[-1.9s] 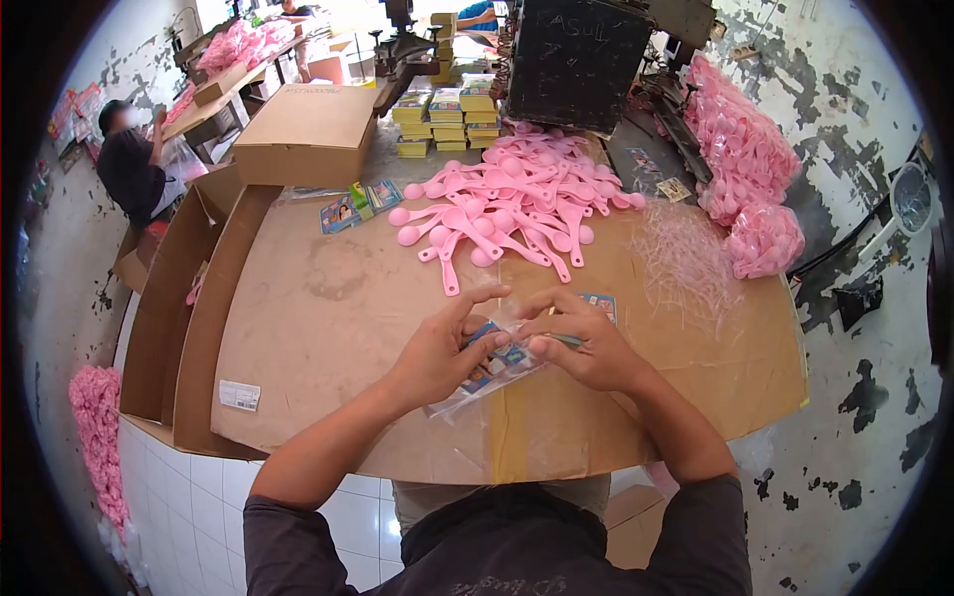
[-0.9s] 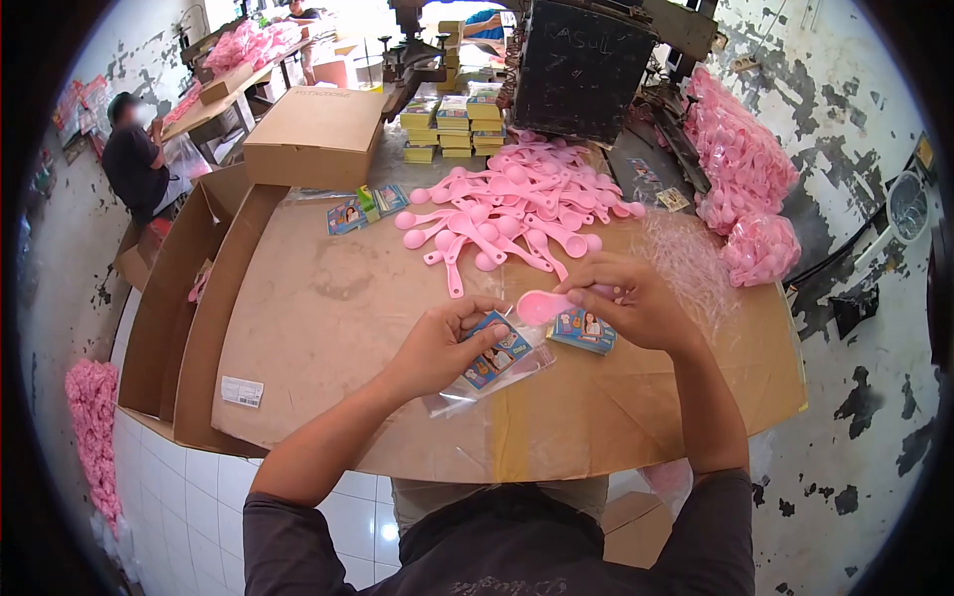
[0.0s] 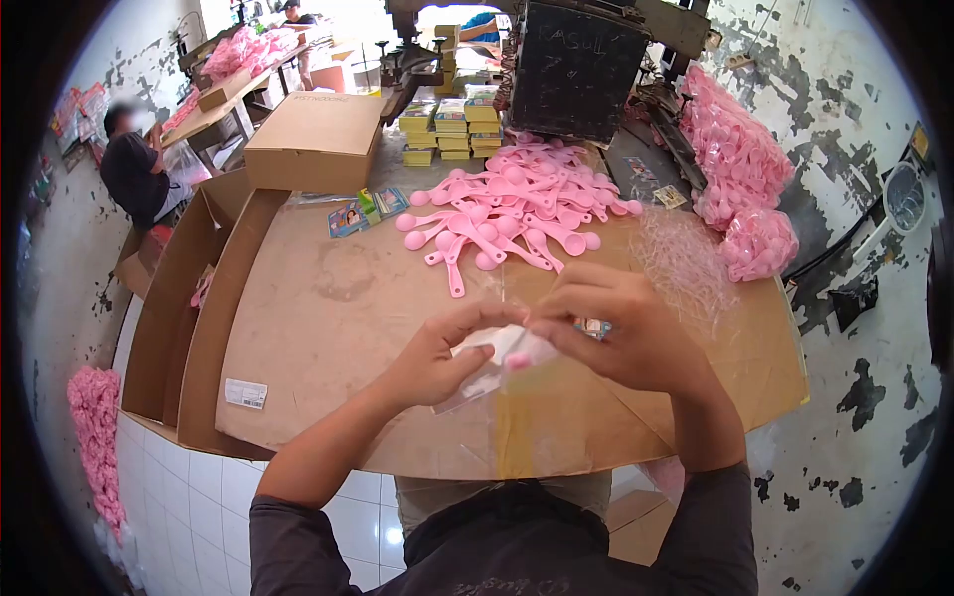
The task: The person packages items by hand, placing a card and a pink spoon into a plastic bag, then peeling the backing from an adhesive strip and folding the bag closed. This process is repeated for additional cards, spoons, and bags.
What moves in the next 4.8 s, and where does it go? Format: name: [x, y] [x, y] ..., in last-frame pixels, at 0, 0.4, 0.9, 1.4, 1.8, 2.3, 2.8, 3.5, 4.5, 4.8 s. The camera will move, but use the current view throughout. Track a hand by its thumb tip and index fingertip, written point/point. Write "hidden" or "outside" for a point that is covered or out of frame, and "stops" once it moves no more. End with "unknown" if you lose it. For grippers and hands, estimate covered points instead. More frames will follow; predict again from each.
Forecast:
blue picture card with yellow back: [523, 374] [511, 375] [504, 383] [499, 367] [506, 367] [519, 357] [528, 359] [520, 339] hidden hidden
clear plastic bag: [519, 355] [512, 362] [502, 372] [500, 358] [507, 358] [519, 354] [528, 356] [520, 341] hidden hidden
pink plastic spoon: [517, 359] hidden hidden hidden [507, 400] [517, 389] [529, 391] [524, 376] hidden hidden
blue picture card with yellow back: [593, 326] [593, 326] [593, 326] [593, 326] [593, 326] hidden hidden hidden [589, 315] [599, 304]
clear plastic bag: hidden hidden hidden hidden hidden [467, 383] [467, 383] [467, 383] [491, 361] [488, 360]
left hand: [498, 350]/[518, 310] [506, 335]/[524, 307] [504, 344]/[505, 309] [496, 332]/[509, 299] [500, 323]/[506, 284] [504, 321]/[509, 293] [501, 335]/[511, 323] [496, 313]/[506, 291] [494, 338]/[483, 315] [487, 319]/[485, 295]
right hand: [548, 336]/[541, 327] [532, 318]/[534, 298] [515, 325]/[512, 302] [663, 270]/[660, 277] [721, 256]/[714, 232] [539, 330]/[527, 306] [559, 324]/[546, 317] [548, 343]/[532, 314] [603, 312]/[602, 295] [611, 299]/[610, 284]

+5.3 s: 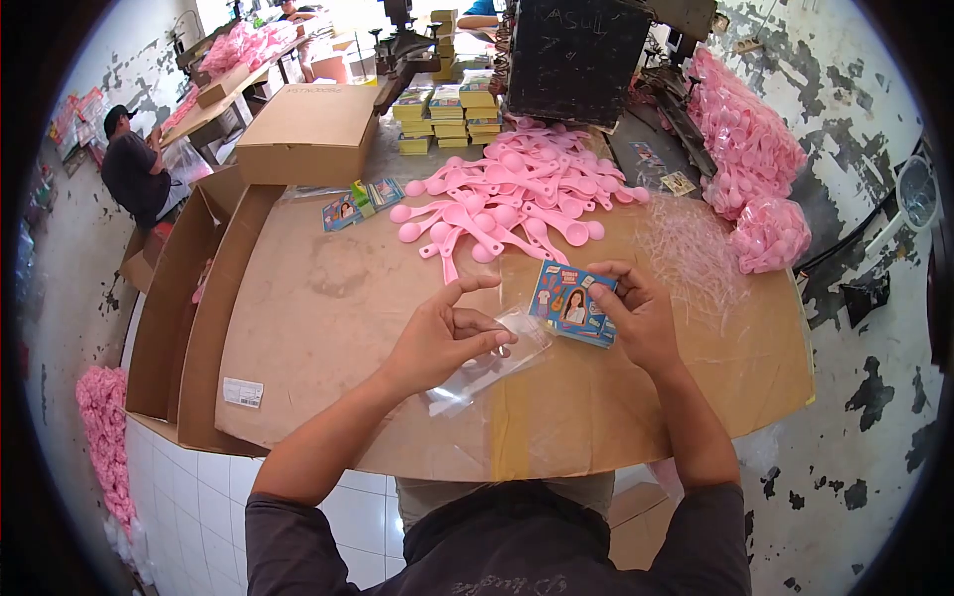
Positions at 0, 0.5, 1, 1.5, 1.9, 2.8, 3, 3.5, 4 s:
blue picture card with yellow back: [571, 298] [526, 328] [486, 354] [496, 356] [483, 374] [519, 362] [503, 366] [492, 399] [501, 371]
clear plastic bag: [486, 365] [482, 374] [483, 359] [488, 364] [479, 377] [508, 343] [499, 354] [488, 387] [496, 364]
pink plastic spoon: [562, 225] [562, 225] [555, 221] [542, 273] [520, 304] [501, 339] [499, 343] stops
left hand: [503, 332]/[497, 283] [510, 341]/[510, 293] [500, 335]/[508, 314] [503, 333]/[511, 305] [500, 325]/[512, 311] [499, 356]/[515, 304] [494, 339]/[506, 292] [498, 351]/[500, 294] [491, 324]/[495, 284]
right hand: [591, 291]/[586, 270] [556, 321]/[555, 309] [561, 235]/[553, 213] [545, 275]/[549, 211] [534, 295]/[539, 249] [533, 303]/[528, 286] [530, 305]/[523, 285] [509, 309]/[506, 289] [710, 240]/[704, 221]

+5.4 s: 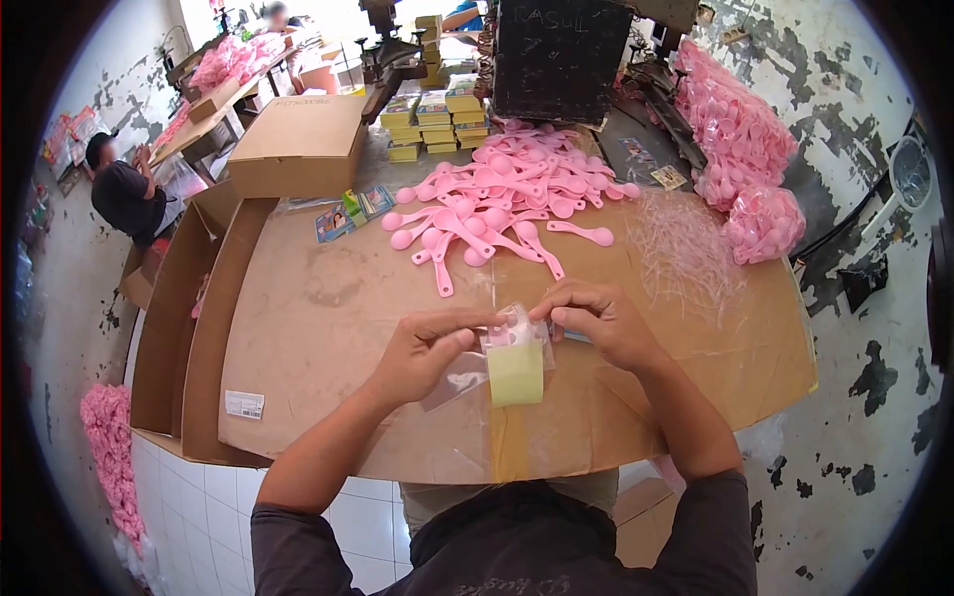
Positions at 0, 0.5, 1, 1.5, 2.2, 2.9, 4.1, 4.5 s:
blue picture card with yellow back: [516, 372] [511, 365] [290, 202] hidden hidden hidden hidden hidden
clear plastic bag: [516, 359] [511, 354] [287, 202] hidden hidden hidden hidden hidden
blue picture card with yellow back: [569, 332] [569, 332] [569, 332] [581, 309] [505, 374] [547, 301] [469, 361] [482, 373]
clear plastic bag: [456, 383] [456, 383] [456, 383] [480, 361] [475, 362] [465, 310] [465, 360] [476, 381]
pink plastic spoon: [581, 232] [581, 232] [581, 232] [581, 232] [581, 232] [581, 232] [562, 229] [516, 282]
left hand: [479, 342]/[497, 319] [480, 329]/[495, 305] [259, 235]/[278, 209] [487, 335]/[481, 313] [477, 324]/[476, 315] [459, 301]/[454, 273] [488, 329]/[493, 297] [496, 337]/[507, 316]
right hand: [549, 320]/[538, 316] [537, 342]/[522, 314] [587, 283]/[584, 254] [599, 296]/[599, 281] [528, 375]/[526, 361] [564, 307]/[565, 284] [572, 234]/[562, 209] [533, 263]/[534, 218]

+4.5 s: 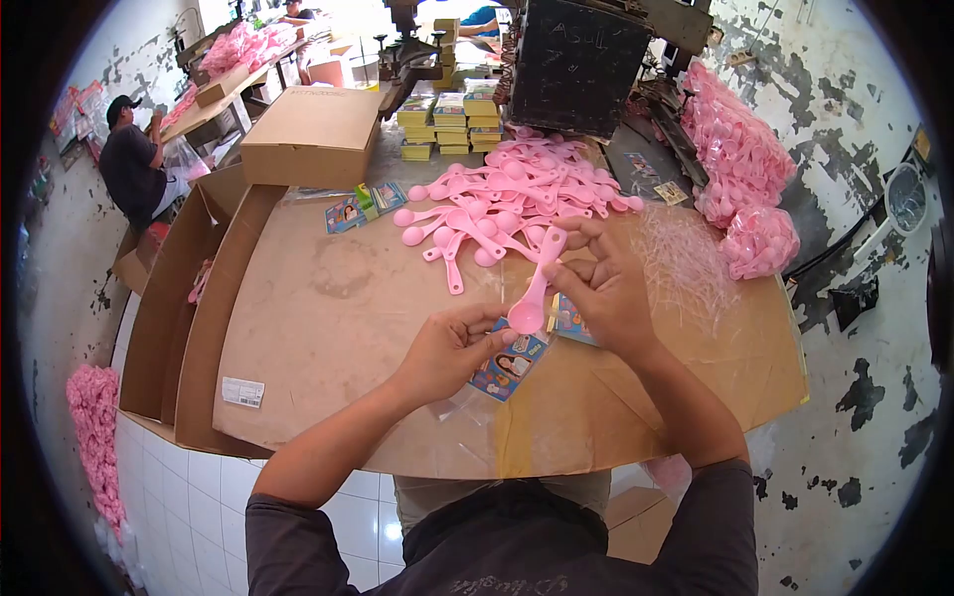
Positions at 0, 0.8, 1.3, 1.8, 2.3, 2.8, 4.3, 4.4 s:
blue picture card with yellow back: [508, 362] [528, 355] [509, 360] [512, 381] [498, 356] [517, 353] [524, 351] [524, 347]
clear plastic bag: [502, 370] [520, 343] [504, 354] [507, 376] [495, 349] [525, 348] [537, 348] [536, 344]
pink plastic spoon: [538, 280] [531, 328] [504, 389] [492, 410] [498, 386] [514, 384] stops
left hand: [511, 333]/[520, 314] [499, 348]/[514, 295] [502, 328]/[511, 291] [510, 345]/[513, 295] [493, 314]/[498, 282] [496, 315]/[508, 302] [501, 330]/[507, 318] [497, 327]/[502, 313]
right hand: [553, 263]/[555, 222] [540, 310]/[543, 298] [534, 293]/[532, 271] [526, 298]/[523, 285] [717, 246]/[717, 226] [538, 329]/[528, 311] [549, 336]/[539, 308] [546, 340]/[536, 310]

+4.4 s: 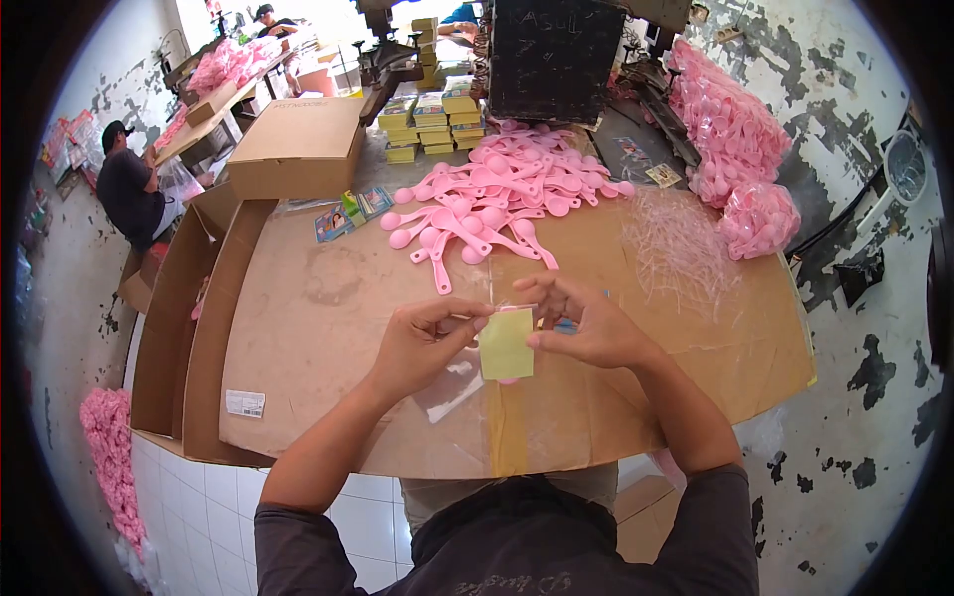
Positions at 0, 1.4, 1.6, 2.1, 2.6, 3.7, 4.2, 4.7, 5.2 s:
blue picture card with yellow back: [565, 322] [522, 353] [505, 369] [534, 320] [533, 317] [469, 351] [465, 348] [473, 365] [465, 402]
clear plastic bag: [450, 390] [476, 357] [471, 355] [451, 347] [467, 365] [460, 353] [456, 355] [464, 371] [464, 383]
pink plastic spoon: [534, 241] [534, 241] [534, 241] [534, 241] [534, 241] [527, 239] [519, 293] [517, 310] [475, 377]
left hand: [481, 325]/[486, 310] [480, 325]/[477, 314] [470, 314]/[467, 308] [470, 309]/[457, 265] [497, 347]/[494, 297] [479, 316]/[481, 290] [478, 315]/[477, 294] [488, 329]/[495, 309] [491, 344]/[509, 321]
right hand: [531, 336]/[520, 306] [547, 351]/[542, 336] [528, 369]/[523, 353] [550, 322]/[547, 300] [555, 305]/[550, 283] [541, 252]/[540, 235] [559, 268]/[545, 266] [550, 274]/[539, 275] [526, 318]/[479, 274]

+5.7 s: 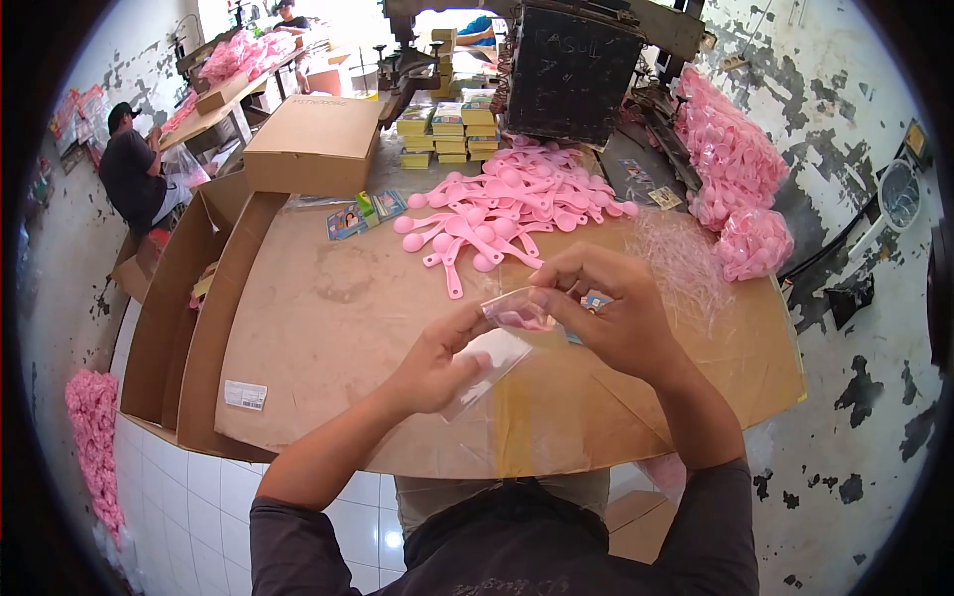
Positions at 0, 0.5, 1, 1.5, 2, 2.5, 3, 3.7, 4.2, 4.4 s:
blue picture card with yellow back: [520, 317] [509, 378] [503, 393] [503, 371] [512, 364] [525, 361] [526, 361] [525, 343] [229, 195] [190, 298]
clear plastic bag: [517, 311] [508, 364] [506, 378] [503, 355] [512, 356] [525, 358] [526, 358] [525, 342] [234, 194] [191, 297]
pink plastic spoon: [517, 317] hidden hidden hidden hidden [524, 398] [518, 361] [509, 307] [259, 187] [184, 273]
left hand: [500, 350]/[517, 308] [504, 336]/[509, 298] [508, 356]/[516, 308] [496, 323]/[501, 288] [501, 322]/[504, 295] [497, 329]/[507, 314] [496, 332]/[508, 322] [499, 319]/[509, 296] [220, 236]/[241, 207] [375, 253]/[384, 235]
right hand: [543, 299]/[540, 280] [539, 309]/[541, 296] [529, 303]/[532, 285] [719, 255]/[719, 230] [533, 339]/[522, 311] [550, 325]/[539, 318] [553, 327]/[544, 323] [543, 342]/[529, 309] [601, 297]/[603, 270] [598, 312]/[599, 294]

